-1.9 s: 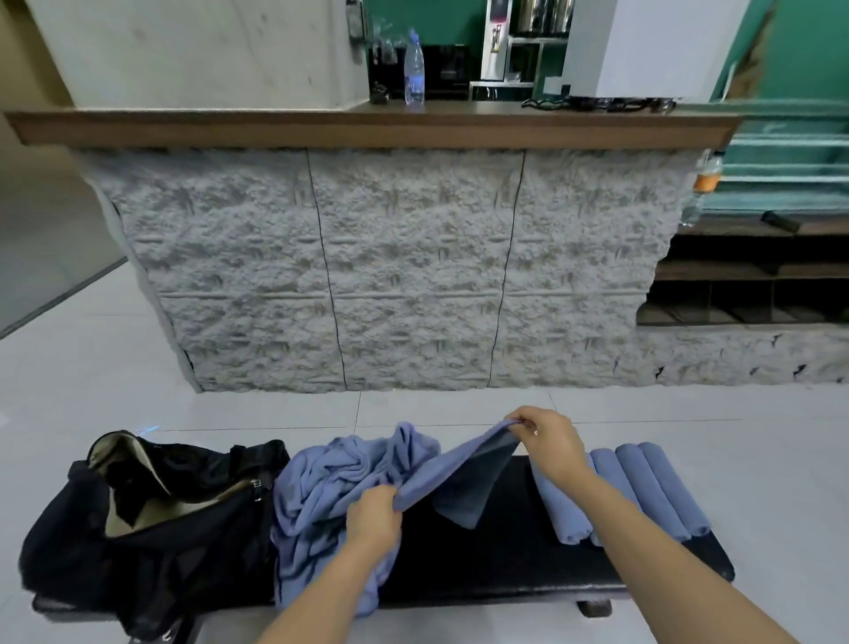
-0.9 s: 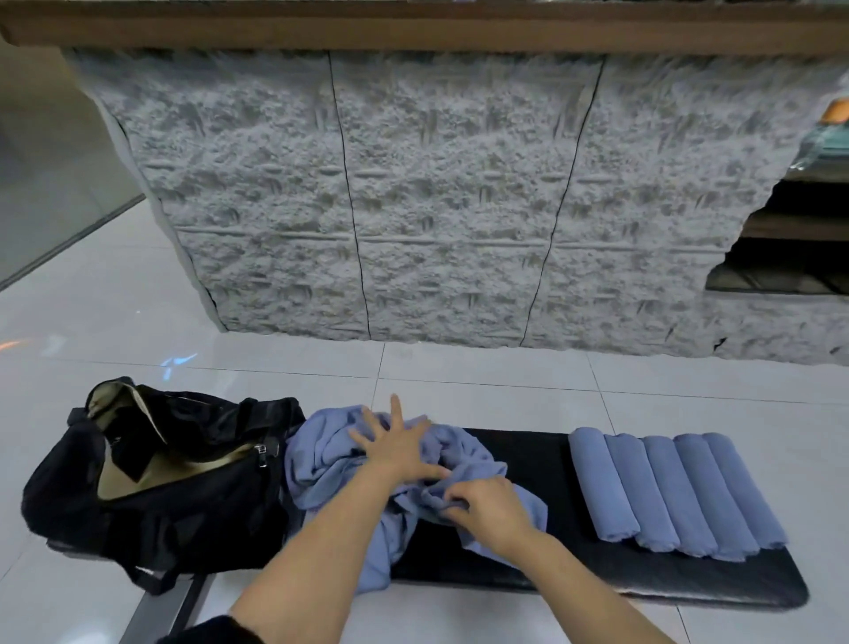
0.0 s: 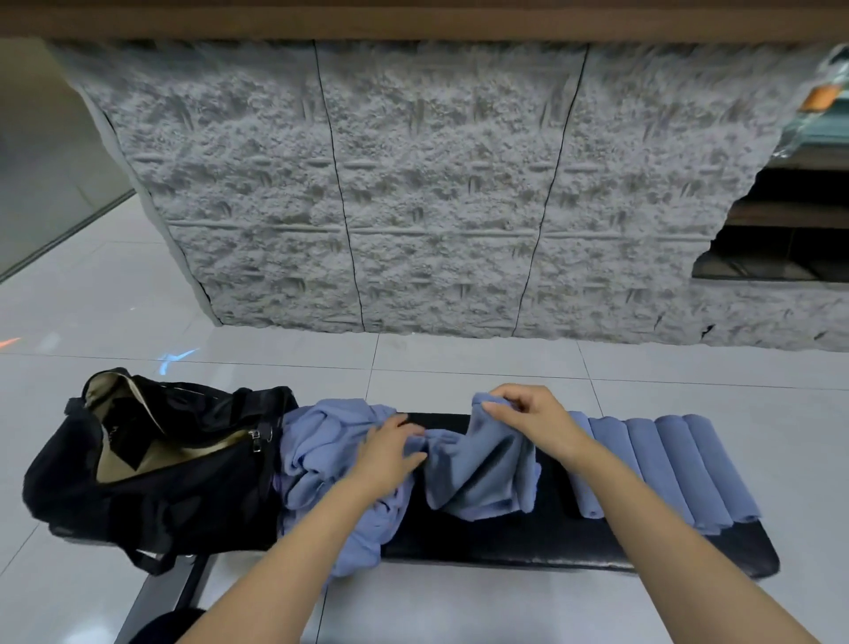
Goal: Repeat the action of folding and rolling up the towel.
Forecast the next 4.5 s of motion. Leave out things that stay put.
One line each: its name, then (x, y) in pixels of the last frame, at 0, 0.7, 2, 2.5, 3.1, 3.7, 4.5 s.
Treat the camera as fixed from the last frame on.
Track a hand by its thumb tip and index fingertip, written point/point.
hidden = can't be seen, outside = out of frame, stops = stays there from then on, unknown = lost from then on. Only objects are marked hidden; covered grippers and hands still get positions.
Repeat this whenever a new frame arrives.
blue towel: (483, 467) (492, 511) (472, 465) (458, 418) (465, 435) (475, 454) (484, 451)
left hand: (422, 453)/(427, 431) (470, 499)/(431, 503) (455, 345)/(458, 355) (391, 316)/(404, 327) (379, 318)/(390, 332) (466, 352)/(473, 355) (416, 355)/(412, 353)
right hand: (487, 404)/(487, 418) (503, 475)/(508, 481) (506, 385)/(506, 373) (596, 400)/(599, 400) (589, 393)/(589, 404) (483, 357)/(465, 349) (546, 367)/(556, 373)

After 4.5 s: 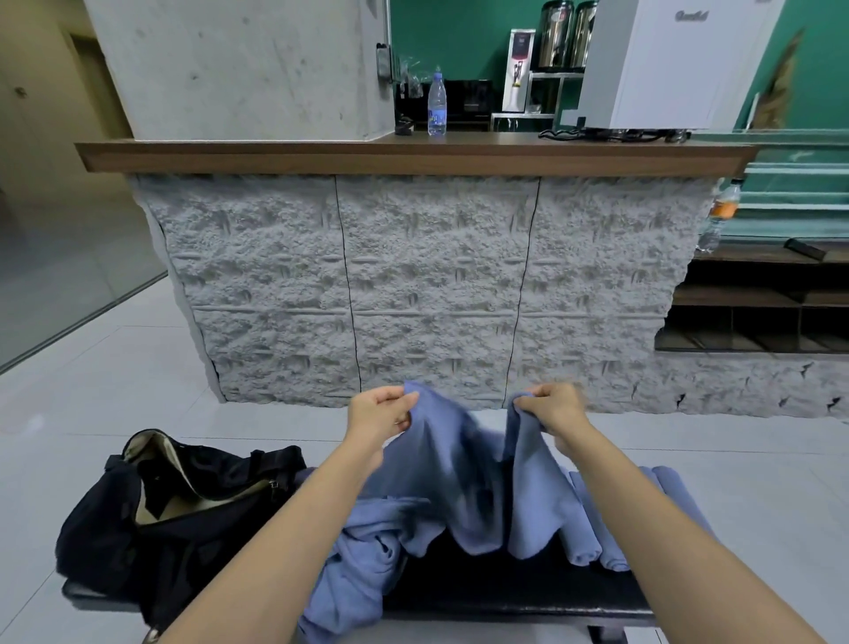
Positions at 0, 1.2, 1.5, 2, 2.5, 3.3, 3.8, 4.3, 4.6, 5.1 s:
blue towel: (471, 475) (439, 473) (435, 451) (427, 429) (449, 440) (450, 448) (453, 470) (466, 487) (440, 469) (425, 475)
left hand: (416, 398)/(413, 397) (455, 367)/(461, 359) (403, 317)/(407, 305) (333, 349)/(338, 349) (343, 389)/(346, 390) (349, 392)/(343, 394) (453, 383)/(459, 394) (440, 404)/(446, 392) (433, 400)/(446, 392) (407, 396)/(418, 388)
right hand: (516, 409)/(523, 412) (461, 389)/(458, 379) (469, 442)/(507, 442) (552, 403)/(554, 402) (573, 393)/(577, 392) (564, 383)/(567, 386) (462, 387)/(462, 394) (514, 392)/(507, 384) (474, 430)/(466, 404) (466, 500)/(478, 480)

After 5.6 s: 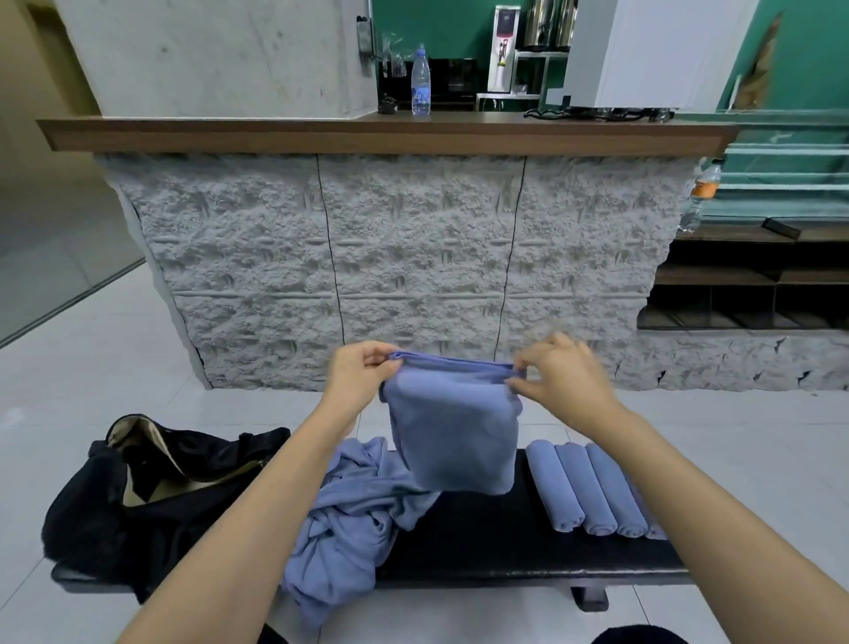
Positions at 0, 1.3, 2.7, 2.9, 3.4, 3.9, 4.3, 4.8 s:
blue towel: (454, 422) (488, 435) (488, 490) (487, 498) (487, 497) (489, 506) (488, 501) (495, 517)
left hand: (397, 362)/(402, 354) (447, 487)/(455, 485) (445, 549)/(449, 542) (449, 538)/(450, 536) (448, 566)/(452, 543) (451, 532)/(457, 540) (450, 565)/(450, 538) (462, 533)/(464, 527)
right hand: (508, 376)/(519, 376) (546, 491)/(545, 487) (537, 559)/(531, 546) (530, 557)/(531, 553) (544, 573)/(532, 558) (535, 554)/(531, 551) (543, 573)/(533, 551) (541, 552)/(533, 543)

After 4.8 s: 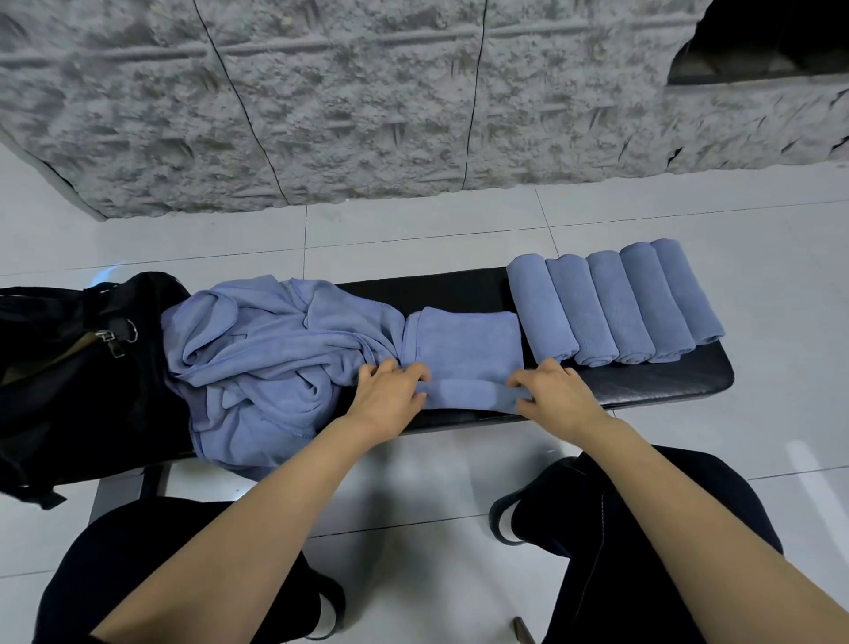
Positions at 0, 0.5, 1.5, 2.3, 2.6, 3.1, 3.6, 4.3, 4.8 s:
blue towel: (464, 364) (465, 355) (463, 368) (498, 300) (500, 301) (504, 321) stops
blue towel: hidden hidden (380, 343) (380, 343) (380, 343) (380, 343) (393, 348) (341, 336) (426, 296)
left hand: (422, 384)/(426, 374) (419, 409)/(430, 376) (448, 384)/(454, 344) (522, 327)/(500, 285) (525, 330)/(498, 293) (470, 317)/(467, 304) (372, 296)/(370, 298) (396, 296)/(337, 301) (264, 268)/(255, 258)
right hand: (521, 393)/(512, 381) (512, 408)/(514, 371) (503, 384)/(481, 361) (534, 312)/(551, 285) (533, 318)/(552, 284) (531, 316)/(546, 284) (431, 307)/(432, 269) (445, 154)/(435, 160) (652, 41)/(634, 36)

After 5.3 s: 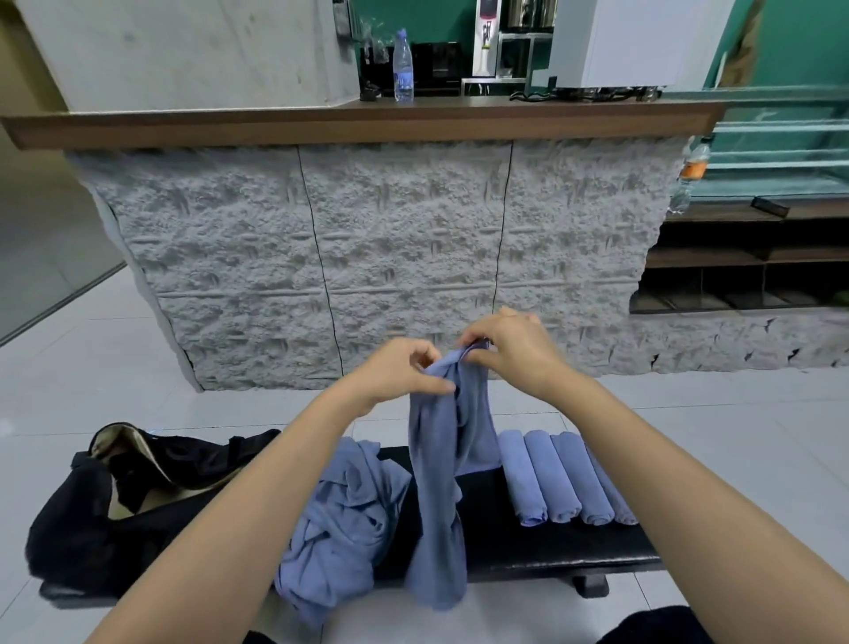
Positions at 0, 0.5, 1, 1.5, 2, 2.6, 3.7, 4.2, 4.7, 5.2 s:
blue towel: (444, 458) (454, 444) (451, 417) (436, 445) (445, 445) (430, 454) (424, 410) (443, 408) (447, 441) (427, 417)
left hand: (452, 390)/(434, 380) (372, 478)/(360, 478) (320, 397)/(328, 402) (429, 335)/(435, 333) (431, 330)/(439, 327) (434, 325)/(436, 322) (295, 331)/(300, 331) (329, 341)/(333, 340) (443, 327)/(449, 324) (415, 338)/(425, 324)
right hand: (464, 349)/(457, 345) (571, 310)/(567, 308) (576, 328)/(578, 337) (460, 331)/(464, 328) (444, 329)/(438, 326) (444, 343)/(454, 343) (558, 348)/(552, 360) (539, 335)/(546, 340) (450, 338)/(446, 342) (483, 393)/(480, 374)

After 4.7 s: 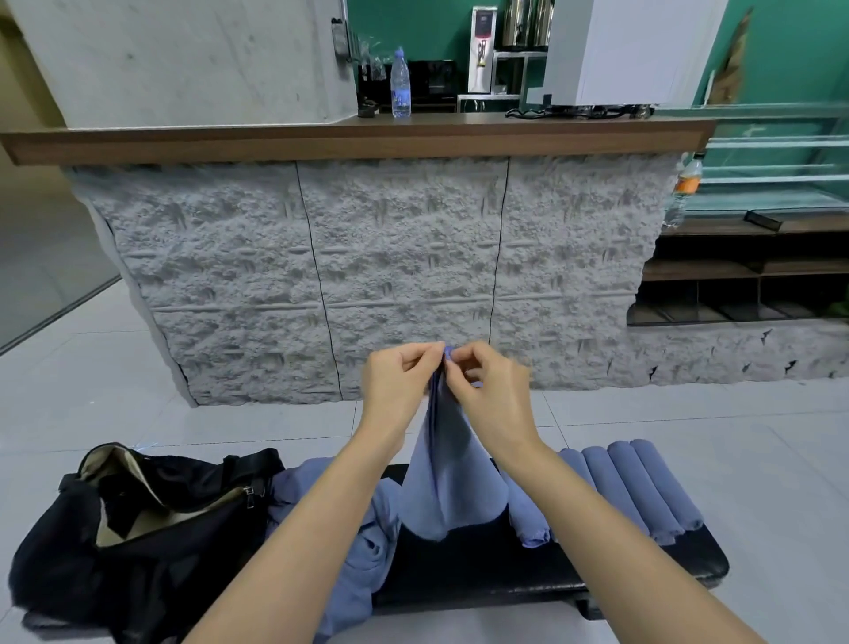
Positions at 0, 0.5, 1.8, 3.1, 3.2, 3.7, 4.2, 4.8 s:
blue towel: (448, 465) (427, 440) (448, 439) (454, 507) stops
left hand: (443, 347)/(449, 344) (414, 359)/(425, 344) (400, 389)/(401, 386) (456, 596)/(442, 538) (442, 591)/(440, 547) (415, 568)/(418, 571) (412, 600)/(422, 576) (399, 586)/(419, 570)
right hand: (450, 359)/(446, 362) (484, 414)/(481, 395) (491, 376)/(495, 378) (507, 561)/(511, 560) (506, 561)/(511, 559) (508, 563)/(507, 558) (522, 597)/(500, 580) (525, 581)/(506, 566)

